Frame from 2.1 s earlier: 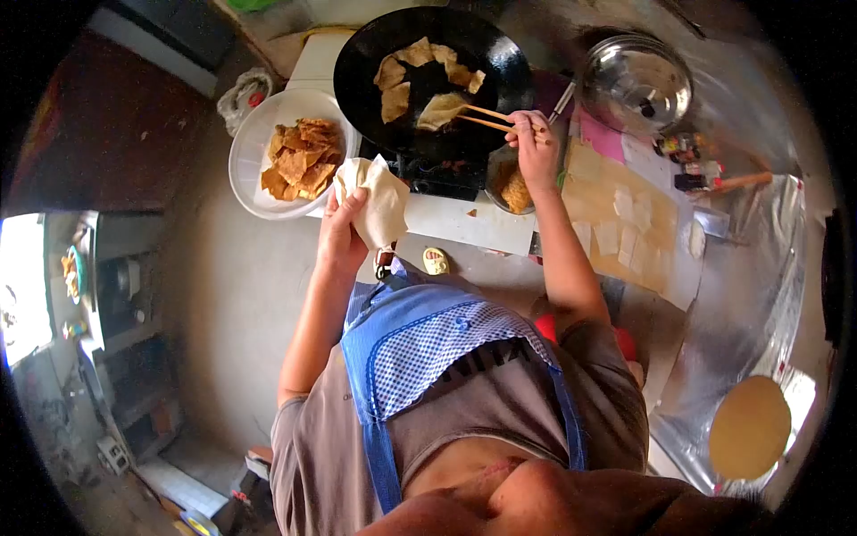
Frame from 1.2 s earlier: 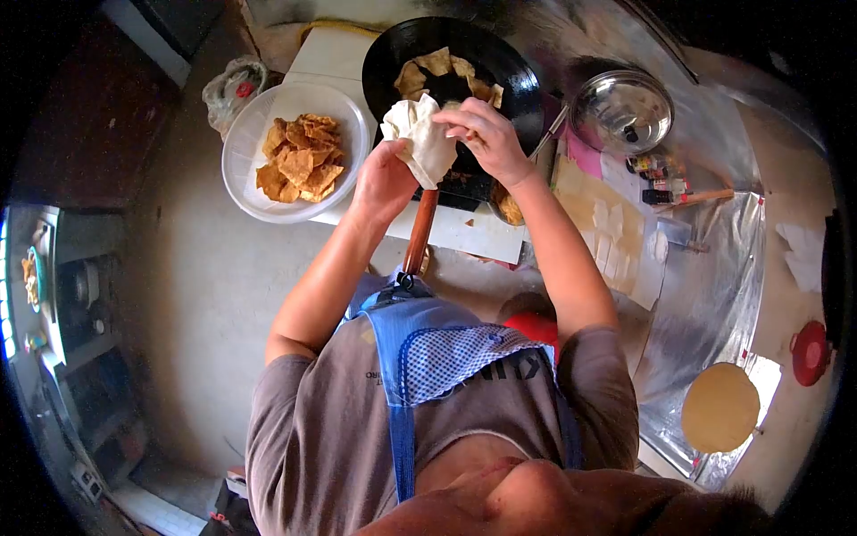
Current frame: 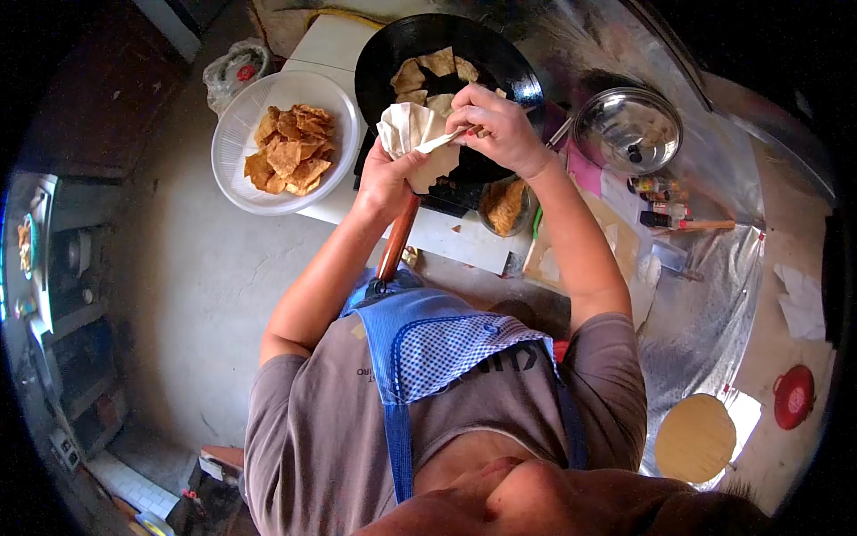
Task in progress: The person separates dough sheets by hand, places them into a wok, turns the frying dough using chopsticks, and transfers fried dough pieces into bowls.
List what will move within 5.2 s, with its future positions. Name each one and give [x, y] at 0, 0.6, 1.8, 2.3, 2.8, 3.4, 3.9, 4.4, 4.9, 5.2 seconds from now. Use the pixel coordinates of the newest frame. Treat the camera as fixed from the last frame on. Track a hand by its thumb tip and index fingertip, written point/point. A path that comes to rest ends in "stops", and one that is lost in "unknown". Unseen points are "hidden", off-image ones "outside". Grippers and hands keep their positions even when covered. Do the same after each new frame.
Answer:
wooden chopsticks: [477, 131] [481, 132] [543, 124] [484, 174] [467, 157] [474, 161] [480, 157] [468, 147] [456, 138] [455, 137]
stack of raw dough sheets: [416, 142] [410, 142] [398, 181] [410, 175] [412, 175] [415, 159] [417, 156] [434, 177] stops
thin dough piece: [437, 142] [417, 119] [474, 150] hidden hidden hidden hidden hidden hidden hidden
left hand: [426, 150]/[414, 123] [404, 138]/[408, 119] [386, 191]/[391, 164] [407, 186]/[406, 159] [402, 178]/[408, 157] [383, 147]/[402, 139] [411, 178]/[410, 142] [421, 186]/[427, 154] [426, 181]/[427, 161] [426, 185]/[427, 161]
right hand: [456, 133]/[453, 121] [443, 145]/[440, 136] [487, 135]/[488, 125] [455, 177]/[456, 164] [442, 165]/[442, 146] [454, 169]/[446, 151] [459, 176]/[455, 163] [442, 158]/[432, 142] [433, 151]/[436, 141] [430, 149]/[433, 138]

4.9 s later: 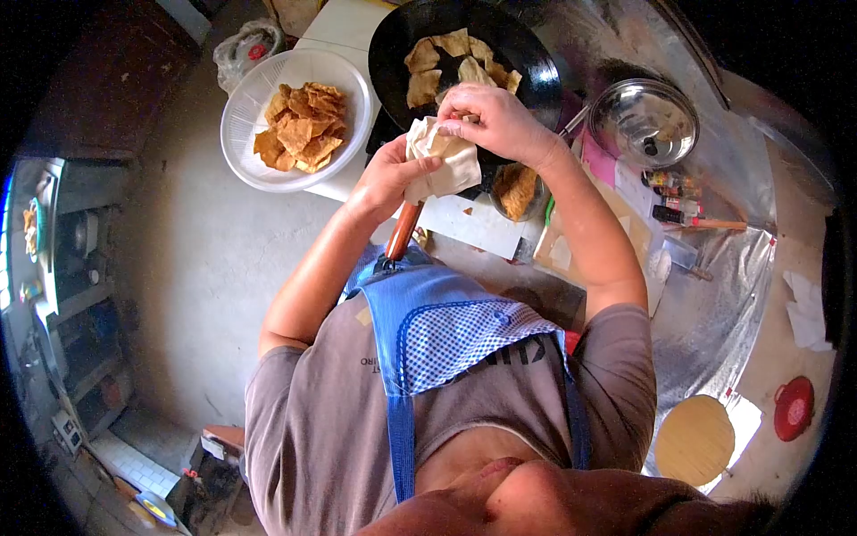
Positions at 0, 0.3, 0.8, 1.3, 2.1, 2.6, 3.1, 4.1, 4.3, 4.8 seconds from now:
wooden chopsticks: [471, 117] [470, 115] [494, 101] [514, 90] [544, 85] [523, 165] [510, 114] [521, 151] stops
stack of raw dough sheets: [442, 157] [441, 156] [444, 155] [444, 156] [460, 150] [462, 173] [429, 219] [428, 223] stops
thin dough piece: hidden hidden [456, 135] [469, 126] [486, 113] [440, 114] [445, 116] [463, 130] [457, 127] [461, 122]
left hand: [439, 160]/[441, 140] [439, 163]/[441, 140] [445, 166]/[446, 139] [444, 162]/[446, 135] [440, 116]/[466, 123] [451, 151]/[475, 158] [420, 206]/[426, 196] [420, 211]/[425, 204] stops
right hand: [447, 129]/[451, 119] [444, 127]/[447, 116] [459, 107]/[462, 97] [481, 95]/[481, 91] [510, 88]/[511, 84] [477, 208]/[475, 194] [541, 105]/[527, 120] [558, 149]/[543, 156] [565, 156]/[550, 161] [568, 156]/[553, 159]

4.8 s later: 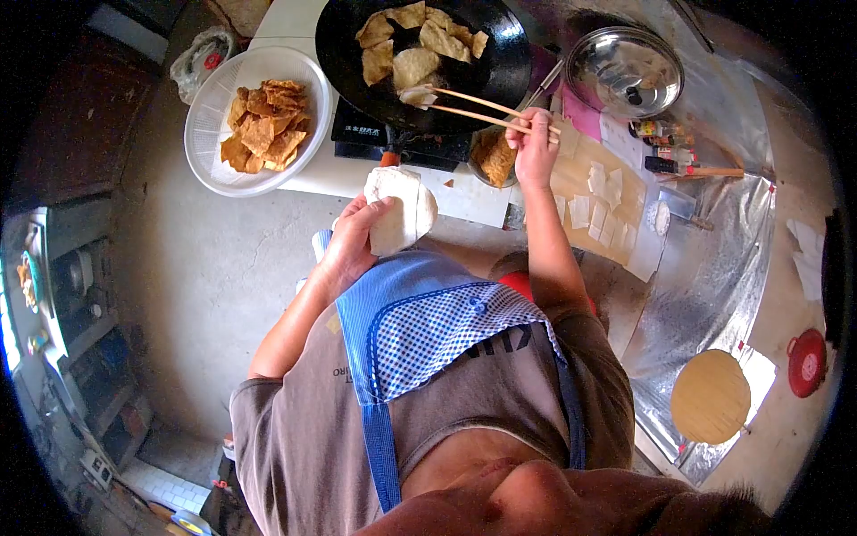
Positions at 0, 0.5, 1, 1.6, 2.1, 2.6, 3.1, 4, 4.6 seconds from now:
wooden chopsticks: [495, 114] [491, 101] [520, 106] [529, 119] [518, 111] [535, 105] [493, 112] [519, 97] [564, 82]
stack of raw dough sheets: [400, 209] [402, 213] [408, 211] [411, 210] [419, 209] stops
thin dough piece: [418, 94] [408, 84] [438, 86] [463, 83] [469, 72] [472, 72] [447, 86] [435, 84] [489, 45]
left hand: [387, 197]/[394, 189] [391, 202]/[397, 191] [396, 203]/[404, 190] [401, 199]/[407, 188] [409, 197]/[415, 192] [410, 198]/[415, 190] [414, 201]/[418, 193] stops
right hand: [540, 113]/[525, 118] [546, 104]/[526, 109] [564, 112]/[550, 114] [569, 129]/[554, 130] [546, 117]/[532, 119] [583, 128]/[567, 129] [545, 121]/[527, 129] [563, 104]/[547, 109] [620, 111]/[599, 109]

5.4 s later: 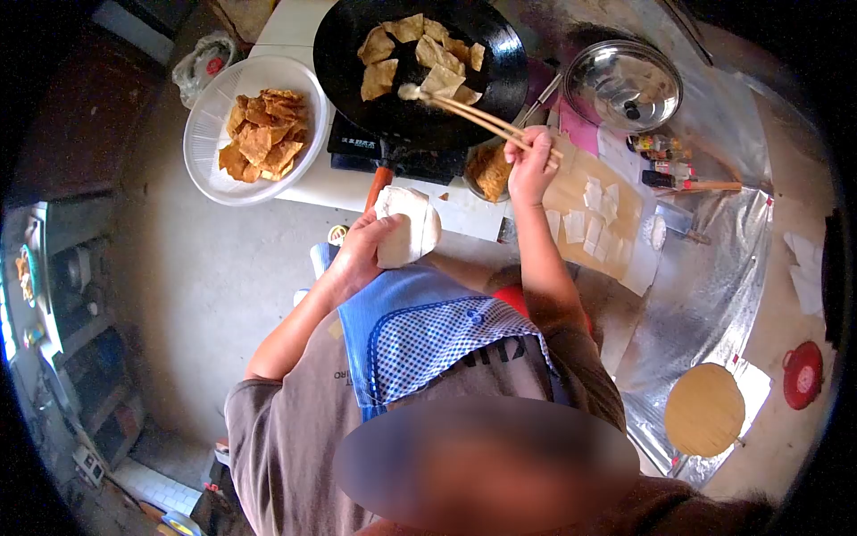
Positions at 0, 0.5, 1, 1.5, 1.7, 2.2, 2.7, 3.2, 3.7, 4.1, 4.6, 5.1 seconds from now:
wooden chopsticks: [491, 125] [491, 129] [486, 76] [470, 117] [504, 116] [478, 126] [519, 106] [505, 77] [510, 76] [528, 75] [547, 86] [541, 91]
thin dough piece: [442, 82] [442, 82] [442, 82] [442, 82] [446, 89] [431, 96] stops
right hand: [545, 133]/[527, 139] [540, 133]/[525, 140] [528, 65]/[511, 73] [519, 107]/[503, 118] [535, 113]/[520, 119] [519, 121]/[505, 127] [550, 108]/[536, 111] [525, 75]/[514, 77] [536, 73]/[524, 74] [564, 85]/[552, 85] [579, 99]/[569, 98] [569, 96]/[555, 93]

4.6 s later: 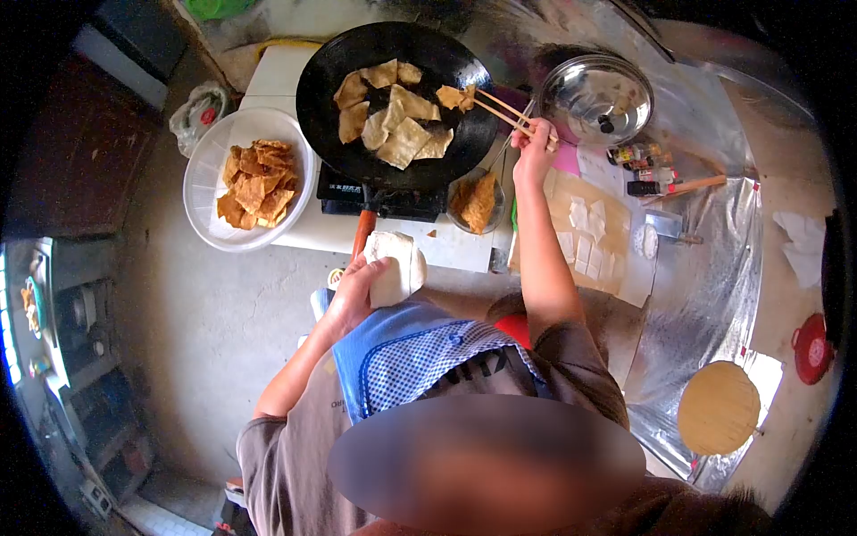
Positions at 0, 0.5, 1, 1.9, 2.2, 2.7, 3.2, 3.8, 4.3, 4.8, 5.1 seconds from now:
wooden chopsticks: [513, 115] [506, 121] [455, 122] [467, 93] [409, 89] [434, 62] [462, 70] [439, 83] [374, 77] [402, 70] [380, 71]
stack of raw dough sheets: [394, 267] [391, 270] [393, 269] [391, 267] [387, 268] [383, 262] [386, 260] [384, 265] [374, 266] stops
left hand: [386, 262]/[391, 250] [384, 264]/[389, 250] [382, 261]/[389, 248] [380, 259]/[386, 247] [378, 261]/[383, 248] [374, 258]/[379, 245] [377, 255]/[383, 243] [375, 261]/[382, 249] [365, 261]/[371, 249] stops
right hand: [545, 123]/[535, 123] [532, 121]/[519, 121] [468, 123]/[465, 123] [496, 94]/[484, 99] [410, 89]/[410, 88] [468, 52]/[458, 58] [496, 68]/[485, 73] [452, 76]/[443, 79] [378, 68]/[375, 70] [421, 52]/[414, 61] [387, 59]/[384, 62]

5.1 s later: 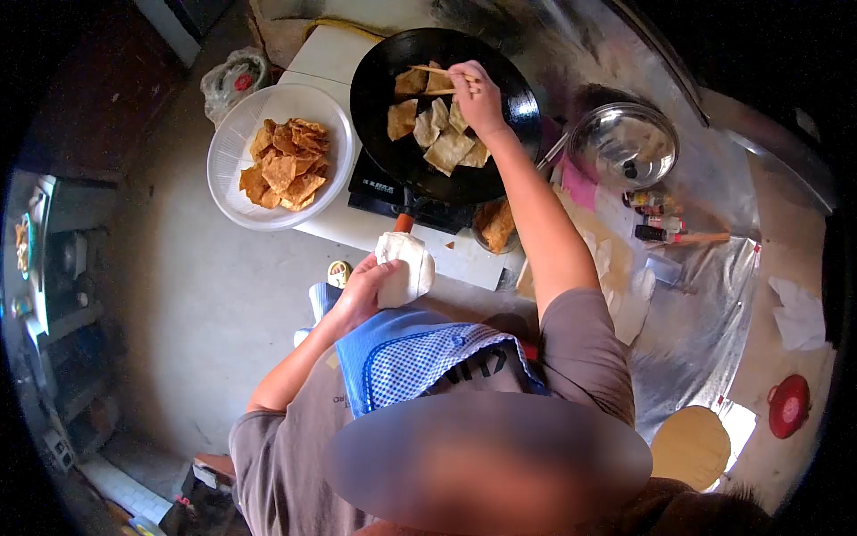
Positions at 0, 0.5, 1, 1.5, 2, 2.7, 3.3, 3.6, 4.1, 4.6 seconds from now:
wooden chopsticks: [447, 80] [455, 88] [474, 112] [467, 128] [516, 166] [517, 215] [482, 207] [489, 183] [518, 192] [511, 211]
stack of raw dough sheets: [404, 268] [401, 269] [403, 269] [402, 273] [410, 279] [407, 290] [389, 288] [382, 288] [382, 281] [387, 281]
golden dough piece: [402, 119] [402, 119] [402, 119] [415, 112] [424, 117] stops
left hand: [396, 263]/[402, 250] [392, 263]/[399, 250] [395, 264]/[403, 251] [395, 268]/[402, 255] [403, 277]/[411, 262] [404, 281]/[410, 270] [383, 282]/[393, 269] [375, 280]/[385, 265] [374, 272]/[383, 262] [380, 272]/[390, 261]
right hand: [458, 71]/[452, 72] [468, 79]/[465, 84] [494, 104]/[485, 107] [509, 127]/[495, 131] [544, 162]/[530, 165] [539, 217]/[525, 216] [486, 216]/[487, 213] [511, 189]/[500, 191] [550, 198]/[536, 196] [534, 225]/[523, 223]

